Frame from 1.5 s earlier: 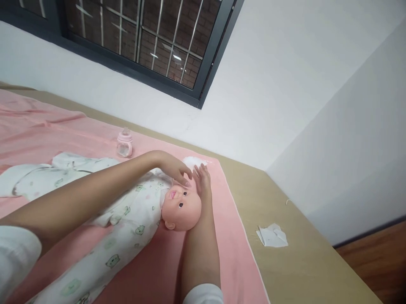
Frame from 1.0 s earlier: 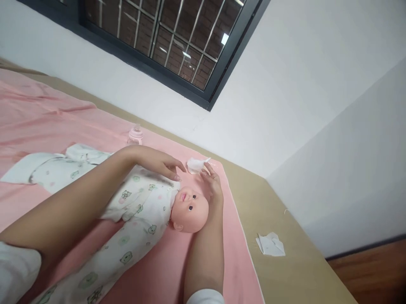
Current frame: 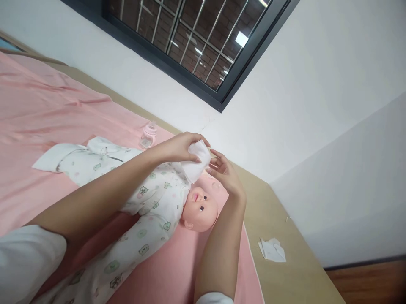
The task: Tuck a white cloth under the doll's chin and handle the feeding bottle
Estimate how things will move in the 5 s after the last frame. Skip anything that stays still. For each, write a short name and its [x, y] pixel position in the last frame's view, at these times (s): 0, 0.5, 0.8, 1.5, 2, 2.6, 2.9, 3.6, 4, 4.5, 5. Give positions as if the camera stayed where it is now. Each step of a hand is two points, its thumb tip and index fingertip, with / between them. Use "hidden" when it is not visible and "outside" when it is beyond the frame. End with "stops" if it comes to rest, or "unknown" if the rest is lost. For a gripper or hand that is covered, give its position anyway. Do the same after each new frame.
white cloth: [197, 161] [199, 167] [198, 169] [206, 164] [186, 182] [183, 201] [183, 203] [186, 193] stops
left hand: [201, 159]/[208, 148] [191, 160]/[200, 154] [194, 167]/[191, 165] [204, 161]/[207, 158] [196, 178]/[187, 174] [192, 197]/[188, 192] [191, 196]/[187, 192] [191, 189]/[190, 187] [193, 187]/[193, 189] [196, 188]/[197, 189] [197, 187]/[198, 188]
right hand: [207, 168]/[209, 150] [213, 160]/[213, 162] [210, 156]/[211, 159] [209, 156]/[212, 142] [221, 162]/[220, 151] [208, 179]/[207, 173] stops

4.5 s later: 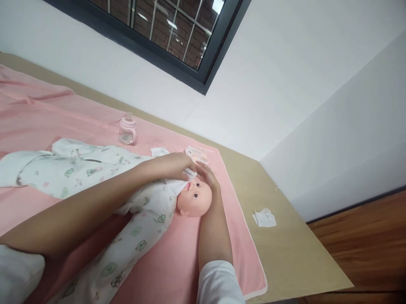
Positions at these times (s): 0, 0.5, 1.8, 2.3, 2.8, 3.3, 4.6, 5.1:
white cloth: [180, 182] [180, 182] [183, 189] [181, 188] [181, 182] [178, 194] [176, 189] [177, 186]
left hand: [187, 176]/[189, 177] [188, 175]/[189, 176] [187, 179]/[190, 179] [187, 177]/[185, 177] [184, 173]/[180, 170] [183, 185]/[178, 180] [180, 179]/[179, 179] [181, 176]/[186, 179]

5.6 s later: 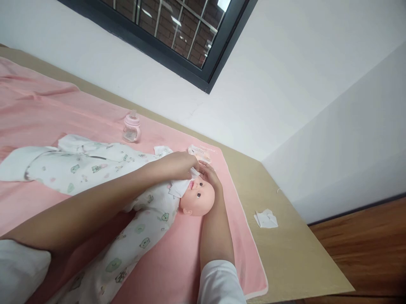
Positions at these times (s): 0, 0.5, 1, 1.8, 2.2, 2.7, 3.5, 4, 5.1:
white cloth: [181, 185] [184, 184] [183, 196] [184, 191] [183, 189] [178, 193] [186, 194] [181, 198] [178, 194]
left hand: [188, 174]/[191, 177] [190, 174]/[193, 175] [188, 184]/[187, 184] [191, 176]/[189, 180] [190, 175]/[191, 177] [186, 180]/[182, 180] [196, 180]/[193, 181] [188, 183]/[185, 182] [184, 177]/[183, 179]

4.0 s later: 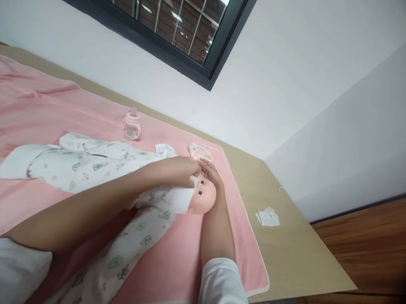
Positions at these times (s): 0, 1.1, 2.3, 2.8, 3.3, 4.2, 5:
white cloth: [182, 196] [179, 193] [182, 186] [185, 186] [183, 192] [181, 184] [192, 154]
left hand: [189, 182]/[187, 180] [185, 175]/[184, 177] [188, 171]/[188, 176] [194, 173]/[192, 178] [193, 180]/[196, 182] [190, 171]/[190, 175] [187, 147]/[193, 148]
right hand: [201, 163]/[201, 159] [200, 163]/[201, 160] [200, 164]/[201, 159] [201, 163]/[201, 159] [201, 163]/[201, 158] [201, 163]/[201, 159] [206, 150]/[209, 132]

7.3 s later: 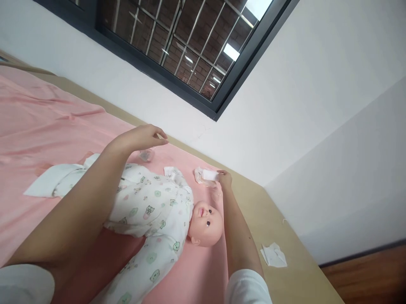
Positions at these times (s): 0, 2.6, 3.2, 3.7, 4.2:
white cloth: [209, 175] [214, 182] [214, 182] hidden hidden
pink feeding bottle: [147, 153] [181, 152] [207, 181] [200, 182] [200, 188]
clear bottle cap: [214, 188] [214, 188] [237, 167] [218, 169] [218, 174]
left hand: [168, 142]/[166, 141] [184, 156]/[181, 135] [205, 187]/[216, 151] [202, 190]/[215, 148] [201, 196]/[217, 163]
right hand: [220, 176]/[217, 172] [222, 189]/[235, 185] [245, 176]/[254, 158] [214, 187]/[226, 156] [200, 205]/[227, 158]

